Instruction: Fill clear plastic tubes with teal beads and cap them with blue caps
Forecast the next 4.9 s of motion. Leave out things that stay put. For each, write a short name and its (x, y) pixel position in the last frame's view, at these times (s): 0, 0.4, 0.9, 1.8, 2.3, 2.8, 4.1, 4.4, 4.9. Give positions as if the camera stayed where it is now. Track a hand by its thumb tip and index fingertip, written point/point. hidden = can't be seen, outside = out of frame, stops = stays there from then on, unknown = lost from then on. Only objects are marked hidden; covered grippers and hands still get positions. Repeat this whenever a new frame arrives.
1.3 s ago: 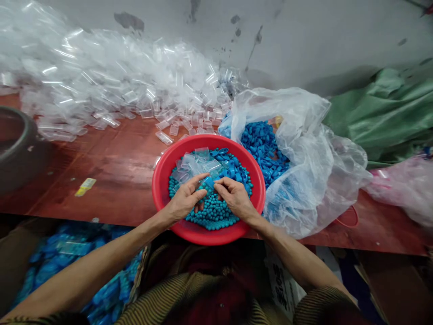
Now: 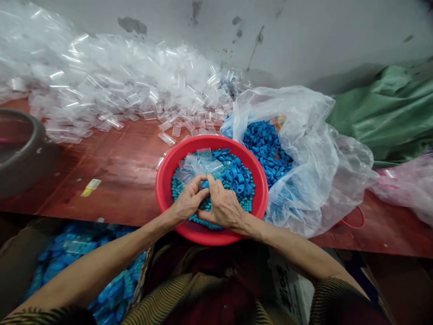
clear plastic tube: (204, 187) (204, 185) (202, 182) (146, 164) stops
blue cap: (205, 184) (204, 180) (201, 175) (144, 155) stops
left hand: (213, 191)/(212, 182) (211, 186)/(208, 176) (209, 180)/(206, 175) (177, 186)/(179, 185) (192, 202)/(193, 199) (217, 204)/(210, 201) (223, 195)/(215, 192) (223, 195)/(218, 189) (223, 194)/(218, 183)
right hand: (195, 207)/(204, 174) (197, 206)/(202, 169) (194, 202)/(199, 172) (184, 198)/(185, 191) (226, 197)/(220, 190) (234, 194)/(227, 187) (223, 192)/(216, 188) (225, 187)/(217, 180) (224, 192)/(216, 196)

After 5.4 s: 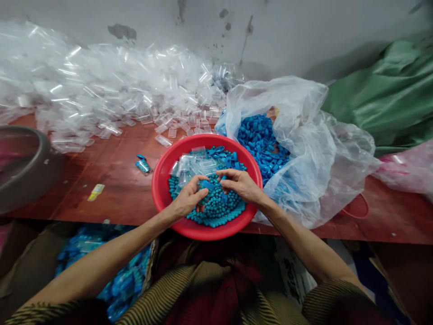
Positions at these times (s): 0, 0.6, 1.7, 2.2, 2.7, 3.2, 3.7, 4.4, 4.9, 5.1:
clear plastic tube: (206, 189) (211, 192) (205, 190) (131, 187) (123, 192) stops
clear plastic tube: hidden hidden hidden hidden hidden hidden (214, 192) (217, 186) (218, 182) (216, 180)
blue cap: (206, 185) (212, 187) (203, 184) (132, 181) stops
blue cap: hidden hidden hidden hidden hidden hidden (227, 177) (221, 180) (219, 178) (217, 177)
left hand: (214, 189)/(210, 181) (217, 195)/(216, 179) (209, 186)/(207, 181) (135, 185)/(129, 180) (184, 192)/(188, 192) (195, 202)/(194, 199) (223, 199)/(220, 194) (225, 188)/(217, 182) (224, 187)/(219, 178) (223, 184)/(217, 172)
right hand: (219, 183)/(212, 174) (202, 212)/(208, 170) (199, 209)/(201, 177) (218, 197)/(217, 190) (227, 190)/(228, 185) (224, 191)/(222, 191) (231, 179)/(225, 178) (227, 182)/(221, 181) (223, 181)/(221, 185) (223, 180)/(220, 184)

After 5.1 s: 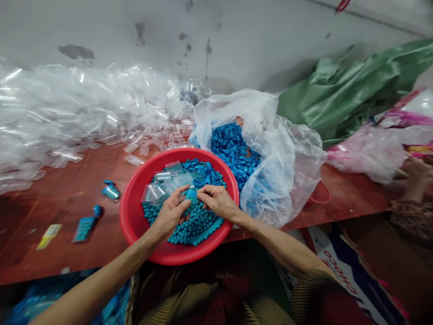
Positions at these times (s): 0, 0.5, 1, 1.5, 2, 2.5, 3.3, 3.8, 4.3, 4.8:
clear plastic tube: (191, 196) (192, 199) (187, 198) (186, 201) (185, 204) (181, 204) (179, 208) (177, 207) (138, 213) (77, 223)
blue cap: (191, 192) (193, 194) (189, 195) (187, 197) (185, 201) (181, 201) (179, 204) (177, 200) (138, 210) (77, 218)
left hand: (197, 200)/(192, 187) (197, 201)/(194, 187) (190, 202)/(187, 188) (188, 206)/(186, 191) (189, 207)/(188, 194) (186, 207)/(182, 198) (186, 207)/(185, 201) (177, 205)/(178, 195) (142, 210)/(149, 203) (71, 221)/(78, 216)
right hand: (197, 195)/(196, 199) (199, 195)/(196, 200) (195, 197)/(192, 200) (193, 200)/(190, 201) (190, 205)/(190, 208) (193, 195)/(190, 186) (174, 236)/(174, 194) (171, 233)/(171, 186) (145, 237)/(121, 200) (91, 234)/(71, 203)

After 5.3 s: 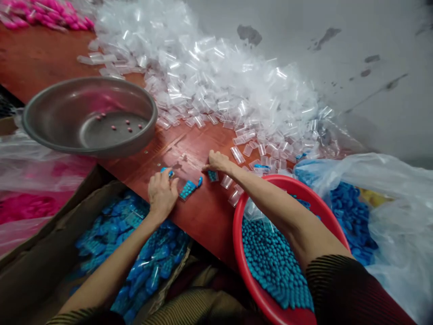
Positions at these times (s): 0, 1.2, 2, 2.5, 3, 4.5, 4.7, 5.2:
clear plastic tube: (187, 190) (191, 189) (200, 197) (192, 196) (193, 192) (184, 185) (185, 184) (176, 180)
blue cap: (198, 182) (193, 182) (196, 188) (190, 193) (194, 187) hidden (187, 179) (172, 174)
left hand: (176, 179)/(171, 169) (193, 186)/(189, 174) (201, 189)/(197, 185) (196, 192)/(193, 192) (199, 194)/(202, 188) (184, 183)/(186, 185) (186, 184)/(187, 181) (179, 184)/(167, 172)
right hand: (203, 171)/(211, 157) (192, 177)/(195, 183) (195, 209)/(193, 183) (191, 218)/(186, 189) (192, 214)/(188, 180) (153, 146)/(169, 170) (176, 134)/(184, 159) (208, 164)/(211, 163)

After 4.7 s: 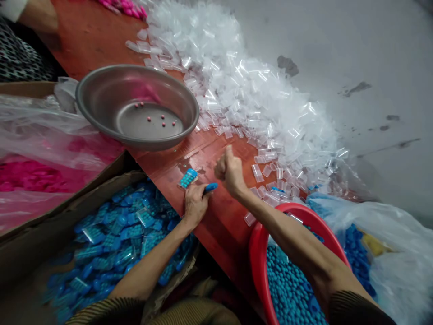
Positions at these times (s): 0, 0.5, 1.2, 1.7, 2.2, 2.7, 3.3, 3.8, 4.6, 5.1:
clear plastic tube: (234, 185) (234, 186) (231, 188) (250, 206) (261, 222) (248, 208) (218, 183) (218, 184) (185, 173) (190, 176)
clear plastic tube: (206, 190) (200, 184) (199, 183) (199, 183) (199, 183) (199, 183) (199, 183) (199, 183) (198, 184) (194, 182)
blue cap: (234, 175) (231, 175) (231, 185) (250, 203) (259, 220) (246, 203) (221, 180) (217, 181) (185, 168) (188, 172)
blue cap: (211, 187) (198, 179) (199, 177) (199, 177) (199, 177) (199, 177) (199, 177) (199, 177) (197, 177) (195, 177)
left hand: (209, 191)/(210, 189) (204, 190)/(195, 176) (231, 192)/(231, 187) (245, 209)/(247, 204) (255, 224)/(260, 221) (242, 207)/(244, 193) (219, 183)/(219, 180) (218, 183)/(217, 182) (192, 175)/(186, 171) (195, 180)/(192, 176)
right hand: (229, 146)/(225, 170) (230, 176)/(233, 175) (236, 178)/(233, 173) (255, 200)/(241, 192) (258, 217)/(249, 211) (250, 196)/(243, 200) (244, 141)/(243, 159) (230, 141)/(227, 162) (203, 176)/(206, 173) (193, 185)/(195, 177)

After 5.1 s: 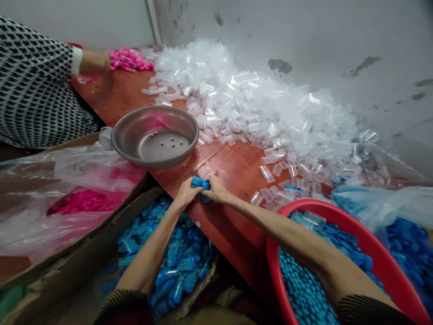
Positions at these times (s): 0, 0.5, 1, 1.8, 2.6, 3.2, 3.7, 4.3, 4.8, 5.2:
clear plastic tube: (197, 184) (192, 201) (175, 231) hidden hidden hidden hidden hidden hidden hidden
clear plastic tube: (205, 190) (199, 203) (182, 233) hidden hidden hidden hidden hidden hidden hidden
clear plastic tube: (200, 185) (193, 203) (175, 235) hidden hidden hidden hidden hidden hidden hidden
clear plastic tube: hidden hidden hidden hidden hidden (322, 246) (311, 291) (342, 285) (335, 286) (329, 282)
blue cap: (196, 181) (191, 197) (175, 228) hidden hidden hidden hidden hidden hidden hidden
blue cap: (205, 185) (200, 200) (184, 232) hidden hidden hidden hidden hidden hidden hidden
left hand: (203, 188)/(201, 185) (201, 208)/(197, 191) (188, 237)/(184, 217) (186, 242)/(181, 218) (222, 214)/(219, 204) (318, 252)/(329, 237) (310, 302)/(311, 297) (355, 303)/(342, 291) (349, 303)/(334, 286) (341, 297)/(332, 289)

